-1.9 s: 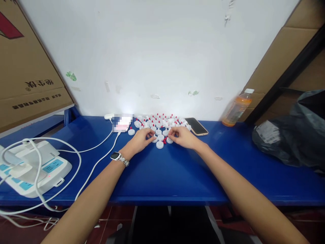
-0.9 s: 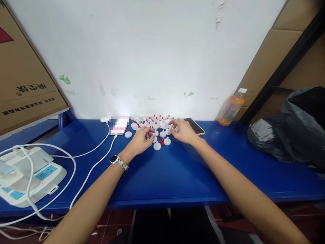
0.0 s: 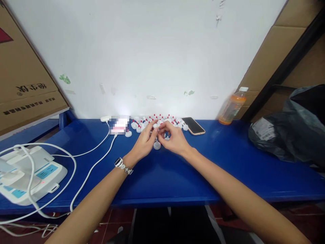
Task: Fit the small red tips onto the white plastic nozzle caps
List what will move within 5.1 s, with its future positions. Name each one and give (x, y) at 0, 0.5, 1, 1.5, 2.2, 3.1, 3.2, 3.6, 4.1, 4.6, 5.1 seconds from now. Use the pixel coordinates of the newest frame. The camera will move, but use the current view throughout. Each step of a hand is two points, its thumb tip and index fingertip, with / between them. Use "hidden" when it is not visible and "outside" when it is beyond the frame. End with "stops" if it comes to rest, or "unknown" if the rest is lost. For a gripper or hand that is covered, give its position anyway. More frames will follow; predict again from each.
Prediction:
white plastic nozzle cap: (156, 127) (160, 128) (155, 125) (154, 129) (149, 142) hidden hidden hidden hidden hidden (147, 142)
white plastic nozzle cap: hidden hidden hidden hidden hidden (162, 127) (161, 126) (156, 125) (159, 133) (159, 130) (145, 125)
left hand: (158, 128)/(160, 120) (161, 133)/(162, 124) (155, 128)/(154, 122) (157, 133)/(156, 126) (159, 143)/(157, 144) (156, 134)/(155, 136) (155, 132)/(155, 129) (159, 129)/(159, 122) (163, 136)/(163, 131) (163, 134)/(163, 129) (149, 123)/(151, 127)
right hand: (159, 134)/(160, 130) (163, 122)/(166, 134) (166, 118)/(173, 131) (163, 126)/(160, 128) (168, 146)/(165, 147) (163, 127)/(165, 129) (161, 126)/(164, 127) (160, 123)/(158, 127) (160, 124)/(164, 135) (161, 123)/(166, 132) (168, 122)/(172, 130)

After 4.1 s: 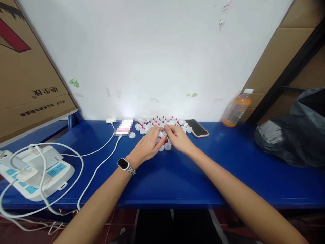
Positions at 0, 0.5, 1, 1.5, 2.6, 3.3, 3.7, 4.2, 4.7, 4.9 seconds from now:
white plastic nozzle cap: (162, 134) (162, 132) (149, 126) (163, 131) hidden hidden hidden hidden hidden hidden
white plastic nozzle cap: hidden hidden hidden hidden (168, 127) (162, 129) (162, 130) (157, 130) (168, 129) hidden
left hand: (166, 138)/(166, 133) (166, 136)/(166, 131) (153, 124)/(155, 129) (166, 137)/(162, 127) (163, 134)/(162, 126) (162, 133)/(165, 125) (166, 136)/(166, 127) (160, 135)/(159, 128) (159, 132)/(158, 130) (159, 133)/(157, 131)
right hand: (164, 126)/(167, 137) (164, 125)/(169, 134) (171, 123)/(175, 132) (168, 129)/(167, 130) (167, 126)/(170, 127) (165, 125)/(171, 135) (165, 122)/(169, 135) (164, 131)/(163, 135) (170, 126)/(169, 128) (168, 130)/(167, 132)

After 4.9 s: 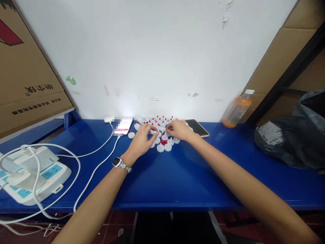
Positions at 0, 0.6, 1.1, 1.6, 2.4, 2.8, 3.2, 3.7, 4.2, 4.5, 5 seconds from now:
white plastic nozzle cap: hidden (161, 132) (163, 128) (161, 132) (147, 124) (157, 132) (163, 127) hidden hidden hidden hidden
left hand: (159, 134)/(158, 132) (157, 134)/(157, 132) (164, 136)/(163, 125) (163, 135)/(165, 129) (154, 128)/(154, 121) (162, 137)/(161, 130) (157, 132)/(155, 127) (148, 131)/(150, 130) (153, 131)/(150, 122) (162, 134)/(162, 127) (163, 130)/(163, 132)
right hand: (168, 130)/(167, 133) (161, 129)/(165, 132) (165, 125)/(167, 131) (162, 130)/(168, 138) (179, 116)/(181, 128) (163, 133)/(162, 134) (166, 124)/(166, 125) (157, 126)/(157, 125) (154, 121)/(156, 123) (161, 127)/(167, 134) (163, 122)/(169, 134)

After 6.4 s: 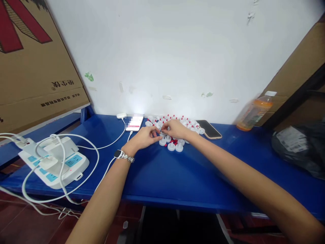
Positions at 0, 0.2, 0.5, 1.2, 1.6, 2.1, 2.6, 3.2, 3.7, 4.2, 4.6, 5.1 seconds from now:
white plastic nozzle cap: (162, 142) (162, 142) (160, 144) (166, 145) (169, 142) (169, 141) hidden hidden hidden hidden hidden hidden
white plastic nozzle cap: hidden hidden hidden hidden hidden hidden hidden hidden hidden (170, 125) (170, 125) (175, 129)
left hand: (163, 138)/(161, 136) (164, 139)/(162, 140) (163, 142)/(162, 142) (170, 142)/(167, 142) (171, 139)/(169, 140) (171, 138)/(169, 139) (170, 138)/(168, 140) (168, 136)/(164, 139) (167, 136)/(165, 139) (164, 135)/(163, 136) (168, 131)/(166, 122) (177, 134)/(176, 126)
right hand: (164, 131)/(162, 132) (165, 132)/(164, 131) (171, 144)/(171, 143) (177, 143)/(176, 143) (176, 142)/(175, 141) (186, 147)/(183, 146) (184, 144)/(180, 141) (169, 127)/(168, 127) (171, 130)/(172, 132) (170, 124)/(170, 122) (171, 122)/(173, 123) (179, 122)/(182, 134)

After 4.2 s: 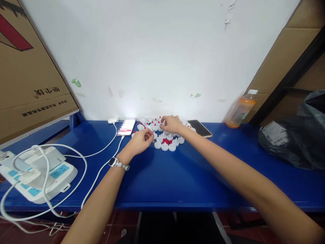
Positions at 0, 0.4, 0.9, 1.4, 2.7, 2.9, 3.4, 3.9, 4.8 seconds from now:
white plastic nozzle cap: (161, 127) (160, 127) (165, 131) (164, 132) (169, 157) (169, 157) (169, 157) (169, 155) (169, 148)
left hand: (154, 138)/(154, 138) (158, 134)/(156, 125) (166, 136)/(166, 128) (164, 128)/(161, 140) (174, 131)/(173, 132) (173, 124)/(169, 133) (166, 132)/(167, 134) (169, 152)/(169, 154) (170, 145)/(171, 143)
right hand: (161, 126)/(161, 124) (161, 124)/(163, 126) (168, 125)/(171, 136) (168, 124)/(173, 135) (173, 120)/(174, 135) (177, 119)/(180, 133) (173, 129)/(175, 133) (174, 129)/(172, 132) (179, 144)/(177, 139)

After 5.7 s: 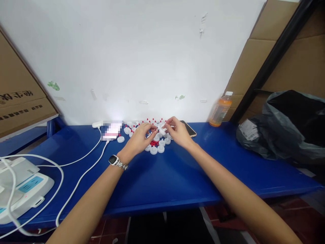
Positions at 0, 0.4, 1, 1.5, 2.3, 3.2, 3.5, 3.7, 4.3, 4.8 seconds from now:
white plastic nozzle cap: (162, 127) (156, 174) (162, 159) (166, 145) (156, 136) (166, 138) (168, 146) (168, 148) stops
white plastic nozzle cap: hidden hidden hidden hidden hidden hidden hidden hidden (172, 135) (163, 137)
small red tip: hidden (163, 176) hidden hidden (155, 130) hidden hidden hidden hidden hidden
left hand: (157, 132)/(158, 130) (155, 134)/(154, 136) (155, 134)/(154, 137) (161, 135)/(160, 139) (156, 128)/(155, 138) (156, 137)/(156, 138) (155, 137)/(155, 139) (157, 137)/(157, 140) (160, 138)/(159, 141) (159, 134)/(157, 139)
right hand: (166, 125)/(166, 125) (161, 133)/(163, 134) (159, 150)/(163, 154) (164, 150)/(163, 149) (158, 131)/(157, 135) (165, 140)/(165, 138) (169, 145)/(169, 144) (170, 146)/(170, 144) (174, 135)/(173, 133) (166, 138)/(163, 135)

